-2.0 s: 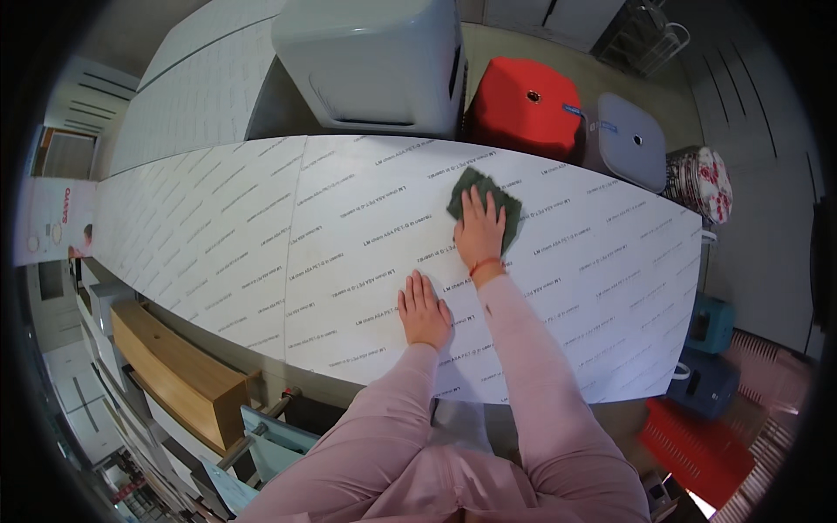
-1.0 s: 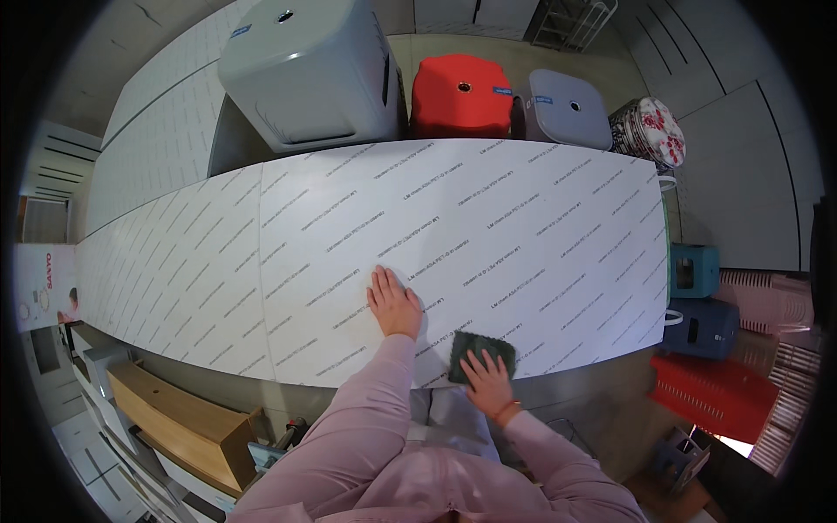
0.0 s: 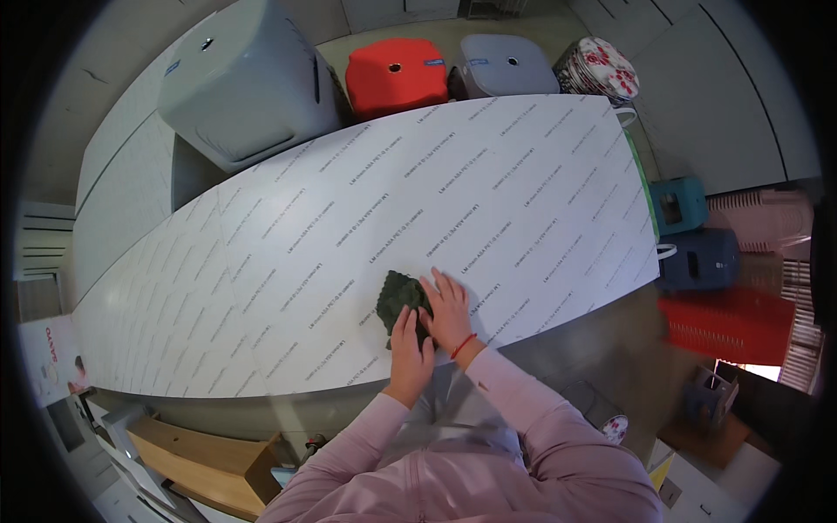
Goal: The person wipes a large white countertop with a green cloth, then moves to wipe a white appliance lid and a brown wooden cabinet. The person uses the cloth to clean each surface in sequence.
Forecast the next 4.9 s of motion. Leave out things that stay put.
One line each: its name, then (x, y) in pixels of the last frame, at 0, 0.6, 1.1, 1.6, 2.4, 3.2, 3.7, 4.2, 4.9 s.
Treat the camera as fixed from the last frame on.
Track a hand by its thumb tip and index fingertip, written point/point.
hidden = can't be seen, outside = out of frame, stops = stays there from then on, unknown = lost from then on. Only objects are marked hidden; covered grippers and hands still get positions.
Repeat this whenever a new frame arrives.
dark green cloth: (404, 306) (406, 252) (538, 294) (564, 261) (542, 256) (484, 182) (532, 219) (543, 290) (545, 292)
left hand: (426, 338)/(411, 310) (438, 242)/(406, 227) (544, 303)/(550, 273) (585, 279)/(574, 246) (559, 271)/(554, 239) (515, 202)/(497, 173) (543, 237)/(540, 209) (556, 312)/(560, 277) (562, 311)/(559, 278)
right hand: (427, 307)/(427, 280) (594, 265)/(605, 245) (603, 247)/(614, 232) stops

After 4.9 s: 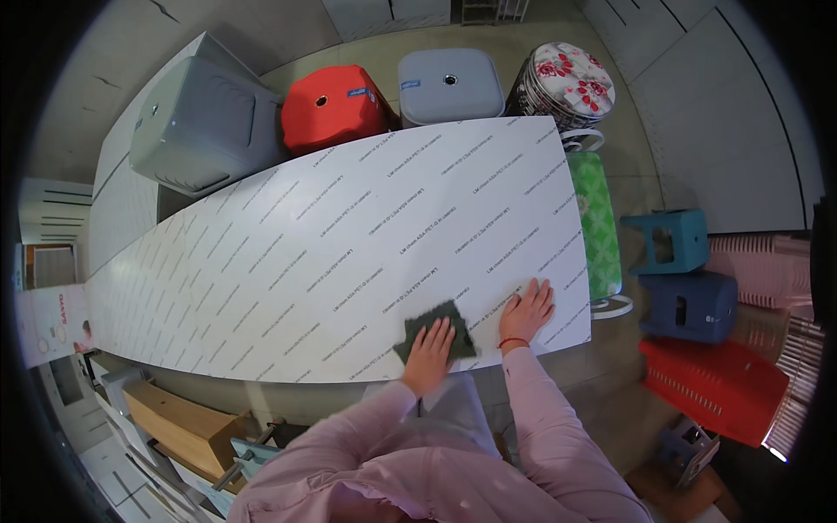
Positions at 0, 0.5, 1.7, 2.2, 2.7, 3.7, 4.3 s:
dark green cloth: (435, 335) (450, 301) (506, 202) (544, 252) (529, 299) (490, 317) (516, 269)
left hand: (454, 356)/(452, 323) (469, 326)/(463, 292) (364, 346)/(346, 323) (367, 313)/(348, 293) stops
right hand: (517, 297)/(536, 280) (518, 295)/(536, 279) (480, 219)/(488, 194) (516, 260)/(532, 237) (509, 301)/(521, 280) (463, 333)/(483, 308) (481, 264)/(504, 248)

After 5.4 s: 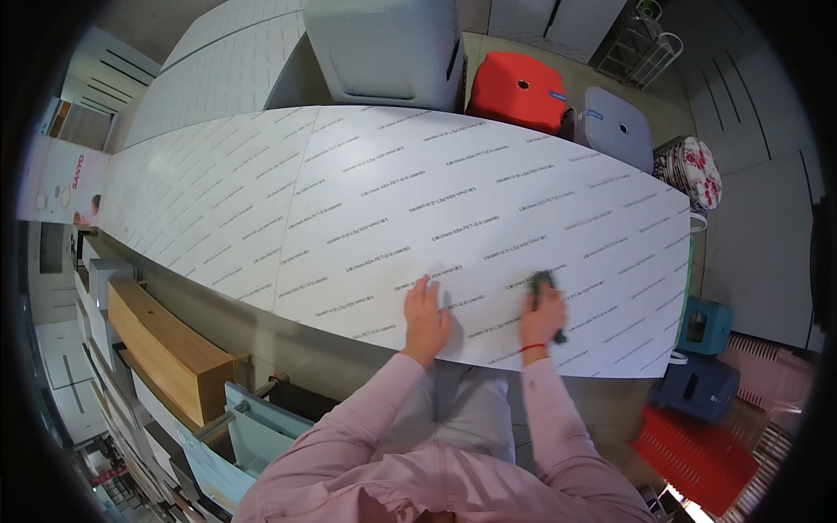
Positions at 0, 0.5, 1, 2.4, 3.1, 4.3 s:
dark green cloth: (547, 303) (516, 284) (408, 271) (501, 203) (310, 306) (306, 273)
left hand: (442, 310)/(435, 284) (362, 284)/(355, 260) (383, 274)/(374, 248) (292, 258)/(279, 238) (285, 248)/(277, 228) (265, 255)/(253, 237)
right hand: (524, 298)/(540, 285) (511, 286)/(517, 270) (408, 271)/(411, 260) (493, 196)/(508, 183) (316, 300)/(305, 288) (305, 286)/(298, 265)

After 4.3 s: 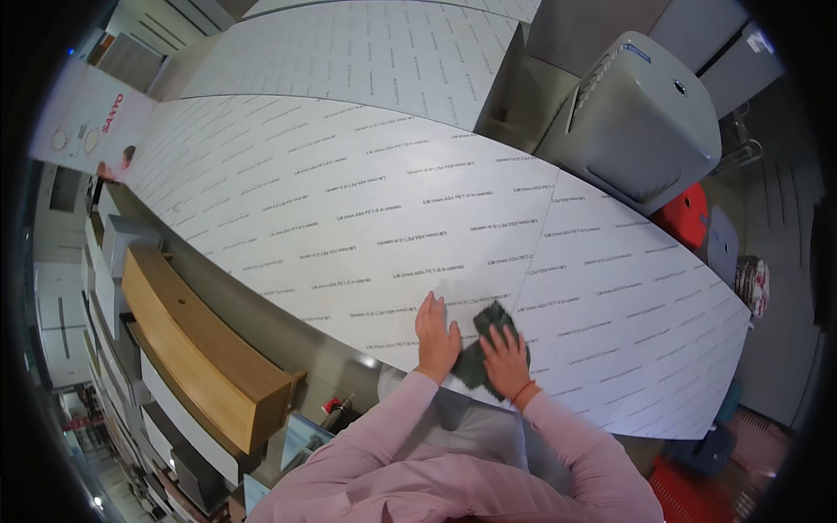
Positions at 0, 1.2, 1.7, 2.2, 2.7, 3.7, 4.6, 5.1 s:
dark green cloth: (490, 348) (497, 236) (483, 289) (464, 326) (470, 277) (384, 307) (285, 330) (202, 315)
left hand: (452, 325)/(440, 300) (396, 276)/(392, 249) (385, 278)/(380, 254) (386, 278)/(381, 253) (381, 274)/(377, 252) (371, 260)/(389, 272) (267, 302)/(281, 307) (188, 315)/(198, 319)
right hand: (486, 360)/(482, 337) (485, 242)/(494, 224) (478, 295)/(479, 275) (457, 338)/(450, 320) (511, 276)/(496, 251) (390, 331)/(385, 313) (303, 312)/(286, 312) (196, 292)/(201, 299)

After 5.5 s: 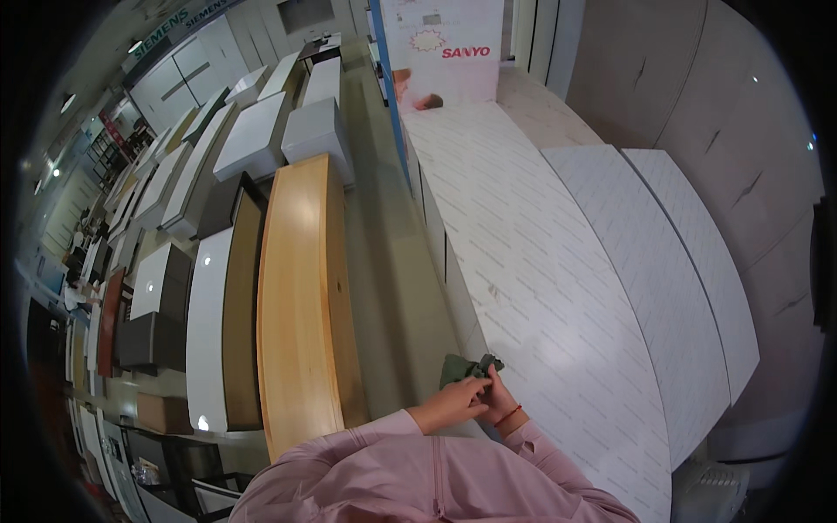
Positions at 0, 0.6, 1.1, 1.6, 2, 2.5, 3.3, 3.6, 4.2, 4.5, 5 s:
dark green cloth: (468, 374) (412, 294) (381, 196) (338, 158) (334, 145) (336, 125) (320, 120) (319, 122) (319, 110) (323, 137) (319, 109)
left hand: (480, 407)/(482, 381) (393, 302)/(393, 301) (371, 193)/(373, 195) (327, 157)/(329, 163) (335, 142)/(335, 147) (316, 133)/(318, 136) (296, 153)/(285, 157) stops
right hand: (486, 366)/(462, 374) (411, 282)/(405, 289) (381, 195)/(380, 197) (342, 146)/(343, 152) (338, 134)/(343, 138) (339, 120)/(339, 124) (314, 127)/(316, 119) (314, 127)/(315, 123) (314, 117)/(315, 109) (321, 142)/(316, 140) (315, 111)/(316, 107)

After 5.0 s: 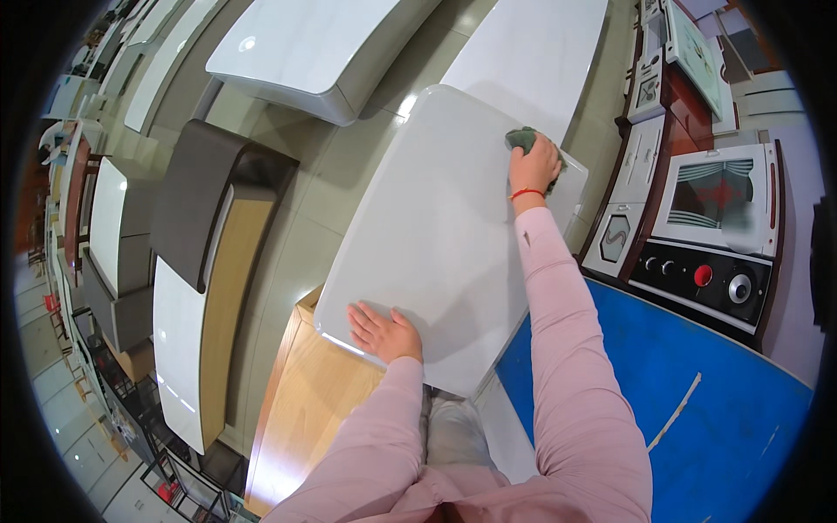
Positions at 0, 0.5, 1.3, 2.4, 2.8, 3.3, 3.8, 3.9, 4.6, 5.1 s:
dark green cloth: (534, 157) (470, 325) (371, 285) (489, 124) (411, 278) (437, 139) (454, 287) (474, 307) (360, 300) (416, 307)
right hand: (519, 154)/(531, 138) (463, 337)/(459, 309) (358, 297)/(346, 293) (476, 125)/(478, 103) (403, 296)/(387, 289) (422, 145)/(415, 127) (454, 312)/(437, 295) (468, 330)/(454, 312) (360, 317)/(344, 309) (413, 324)/(393, 308)

